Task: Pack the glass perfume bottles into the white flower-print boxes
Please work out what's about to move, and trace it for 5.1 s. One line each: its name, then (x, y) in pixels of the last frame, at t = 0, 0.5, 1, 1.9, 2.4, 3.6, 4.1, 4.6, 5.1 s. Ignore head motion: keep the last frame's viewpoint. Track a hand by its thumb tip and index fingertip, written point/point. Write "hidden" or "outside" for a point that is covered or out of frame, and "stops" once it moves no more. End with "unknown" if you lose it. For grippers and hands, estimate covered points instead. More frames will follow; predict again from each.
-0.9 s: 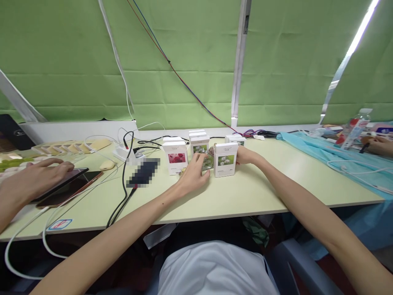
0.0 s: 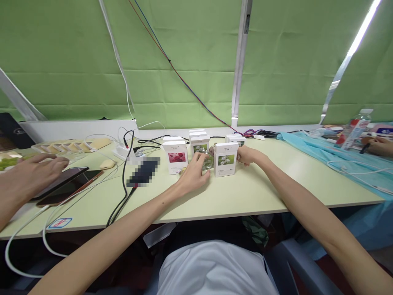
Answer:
white box with green flower print: (225, 160) (225, 160) (227, 159) (237, 155) stops
left hand: (209, 170)/(211, 160) (212, 173)/(213, 171) (214, 180)/(219, 173) (203, 162)/(207, 160) (199, 154)/(201, 152) (205, 164)/(205, 159) (205, 166)/(207, 159) (205, 170)/(206, 162) (210, 171)/(208, 163)
right hand: (240, 164)/(235, 160) (243, 165)/(239, 165) (239, 146)/(237, 148) (212, 157)/(211, 160) (205, 164)/(202, 165) (207, 156)/(203, 158) (207, 156)/(202, 157) (210, 152)/(205, 154) (210, 153)/(206, 156)

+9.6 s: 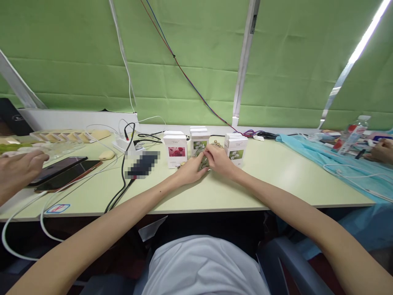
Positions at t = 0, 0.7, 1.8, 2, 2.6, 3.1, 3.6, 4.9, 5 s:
left hand: (208, 167)/(207, 157) (208, 168)/(207, 158) (207, 168)/(207, 157) (207, 168)/(206, 159) (208, 168)/(206, 158) (207, 168)/(207, 160) (207, 168)/(207, 161) (198, 156)/(201, 148) (195, 151)/(196, 148)
right hand: (206, 152)/(209, 157) (206, 152)/(209, 156) (207, 152)/(208, 156) (206, 152)/(207, 156) (206, 152)/(208, 156) (206, 152)/(206, 154) (206, 153)/(205, 152) (208, 158)/(207, 152) (206, 160)/(204, 156)

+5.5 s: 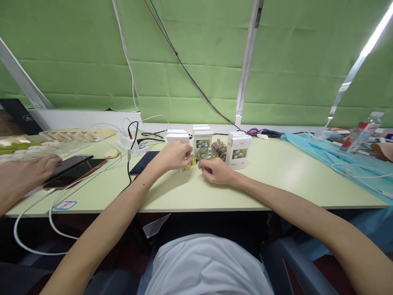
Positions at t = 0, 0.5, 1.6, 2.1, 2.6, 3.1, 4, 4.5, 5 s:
small glass perfume bottle: (187, 166) (187, 165) (195, 170) (199, 165) (202, 160) (208, 162) stops
left hand: (187, 157)/(185, 160) (181, 165)/(180, 166) (195, 181)/(185, 179) (199, 174)/(196, 173) (202, 144)/(199, 160) (209, 163)/(207, 157) stops
right hand: (205, 170)/(201, 172) (204, 172)/(200, 174) (196, 178)/(192, 155) (199, 178)/(191, 153) (202, 166)/(198, 149) (215, 147)/(213, 139) (211, 146)/(208, 142) (208, 150)/(205, 146) (208, 152)/(205, 148)

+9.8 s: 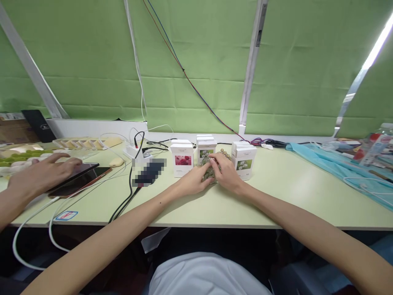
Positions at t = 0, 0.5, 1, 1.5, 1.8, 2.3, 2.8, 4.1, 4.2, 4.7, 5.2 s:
right hand: (212, 160)/(206, 158) (209, 161)/(212, 161) (212, 160)/(210, 155) (213, 160)/(212, 161) (210, 161)/(215, 162) (214, 158)/(211, 157) (213, 161)/(211, 161) (213, 161)/(210, 161) (213, 161)/(211, 162) (211, 162)/(213, 163) (212, 163)/(210, 161)

